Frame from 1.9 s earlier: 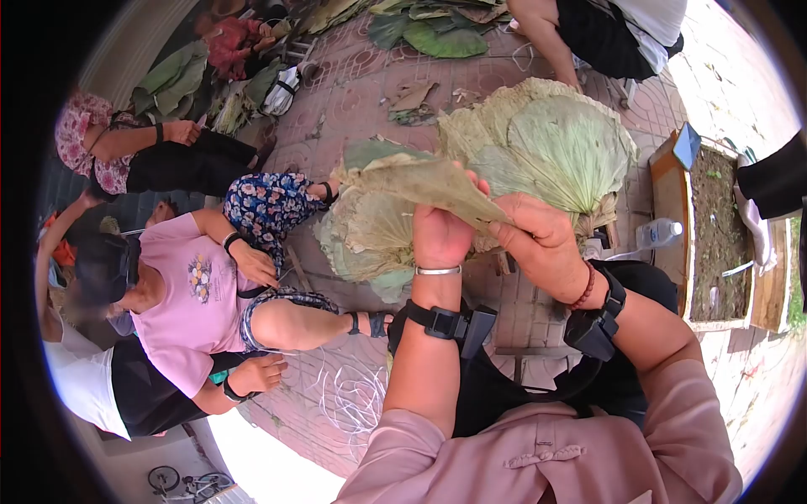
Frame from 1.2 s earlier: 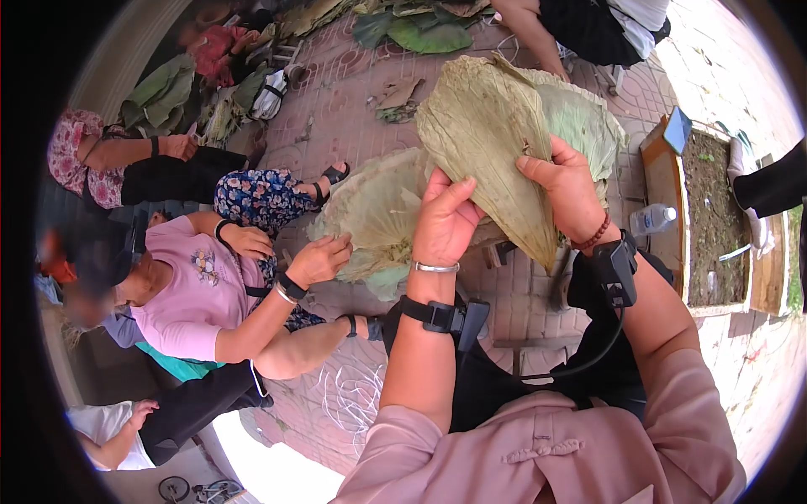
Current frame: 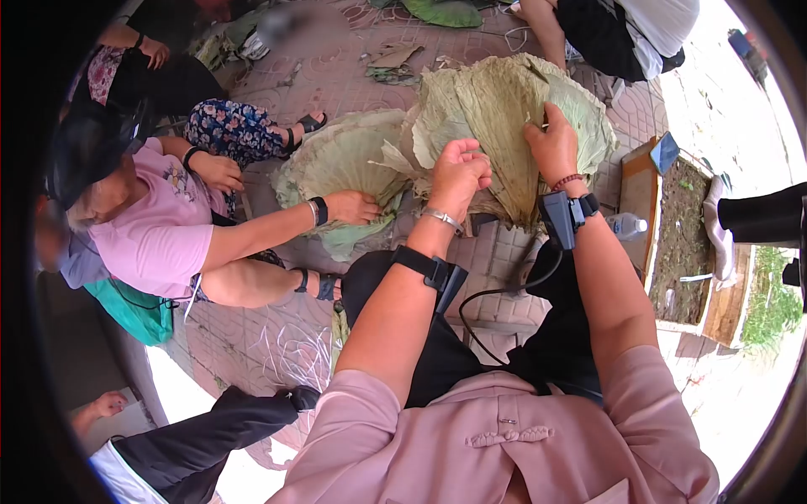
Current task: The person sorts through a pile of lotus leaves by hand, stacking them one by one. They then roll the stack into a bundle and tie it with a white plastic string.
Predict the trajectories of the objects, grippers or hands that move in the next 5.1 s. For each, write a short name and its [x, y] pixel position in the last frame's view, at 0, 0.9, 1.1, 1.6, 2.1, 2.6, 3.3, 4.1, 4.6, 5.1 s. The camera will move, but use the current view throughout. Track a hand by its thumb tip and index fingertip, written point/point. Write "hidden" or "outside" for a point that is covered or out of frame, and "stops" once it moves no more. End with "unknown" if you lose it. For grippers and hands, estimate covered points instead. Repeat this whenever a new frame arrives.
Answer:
rolled lotus leaf bundle: hidden [320, 356] [333, 348] [353, 337] [352, 331] [311, 327] [459, 212] [477, 131] [490, 140] [498, 137]
white plastic string: hidden [330, 351] [344, 344] [365, 333] [358, 332] [309, 341] [509, 199] [518, 142] [528, 153] [536, 168]
left hand: [489, 161]/[479, 145] [426, 149]/[422, 136] [296, 214]/[300, 201] [365, 342]/[346, 338] [354, 349]/[350, 341] [304, 357]/[300, 334] [429, 228]/[436, 200] [475, 150]/[468, 126] [478, 145]/[479, 132] [495, 157]/[483, 129]
right hand: [535, 125]/[543, 108] [503, 148]/[502, 123] [507, 140]/[504, 117] [491, 243]/[484, 227] [480, 273]/[475, 262] [395, 342]/[352, 321] [502, 263]/[516, 238] [522, 158]/[528, 154] [561, 140]/[555, 143] [534, 153]/[544, 153]

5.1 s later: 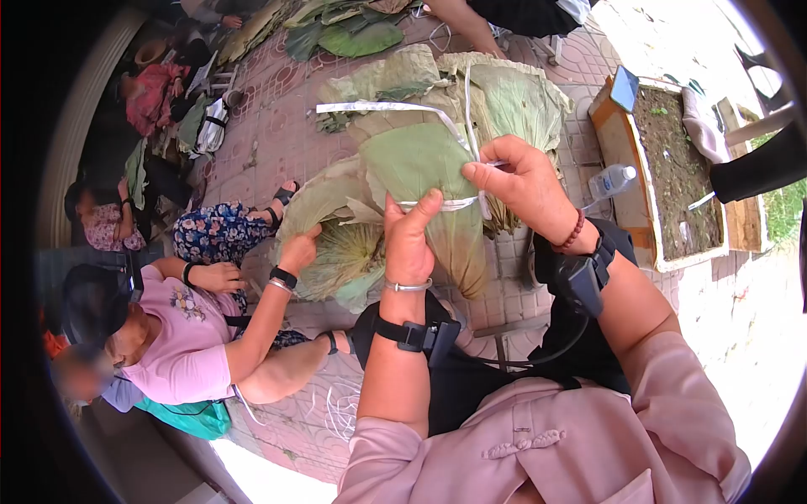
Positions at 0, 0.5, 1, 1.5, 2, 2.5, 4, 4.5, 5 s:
rolled lotus leaf bundle: [426, 176] [421, 182] [412, 181] [417, 192] [417, 194] [428, 206] [379, 204] [360, 226] [365, 235]
white plastic string: [479, 186] [486, 171] [449, 176] [439, 192] [428, 193] [438, 197] [483, 150] [441, 210] [452, 244]
left hand: [436, 192]/[418, 165] [416, 191]/[410, 171] [393, 186]/[413, 172] [385, 183]/[428, 165] [376, 187]/[419, 167] [383, 188]/[444, 186] [366, 210]/[421, 180] [349, 241]/[399, 212] [344, 240]/[392, 220]
right hand: [471, 173]/[484, 166] [535, 108]/[533, 119] [491, 159]/[480, 151] [448, 201]/[441, 191] [446, 196]/[442, 188] [485, 146]/[477, 142] [600, 88]/[583, 85] [443, 197]/[433, 190] [419, 229]/[419, 227]

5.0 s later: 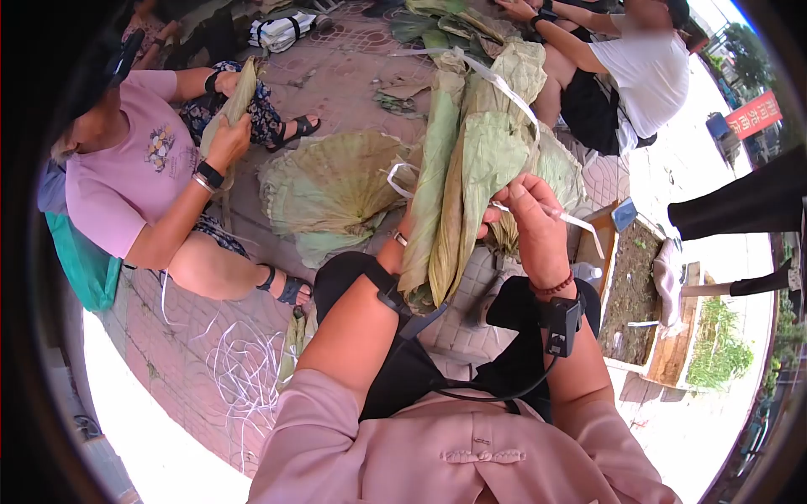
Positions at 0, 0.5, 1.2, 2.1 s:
rolled lotus leaf bundle: [469, 170] [478, 182] [468, 191] [427, 190]
white plastic string: [530, 209] [538, 219] [538, 200] [642, 301]
left hand: [451, 163]/[495, 173] [461, 174]/[497, 180] [463, 190]/[502, 206] [424, 177]/[474, 179]
right hand: [519, 186]/[512, 188] [521, 198]/[515, 192] [547, 198]/[540, 199] [665, 255]/[656, 246]

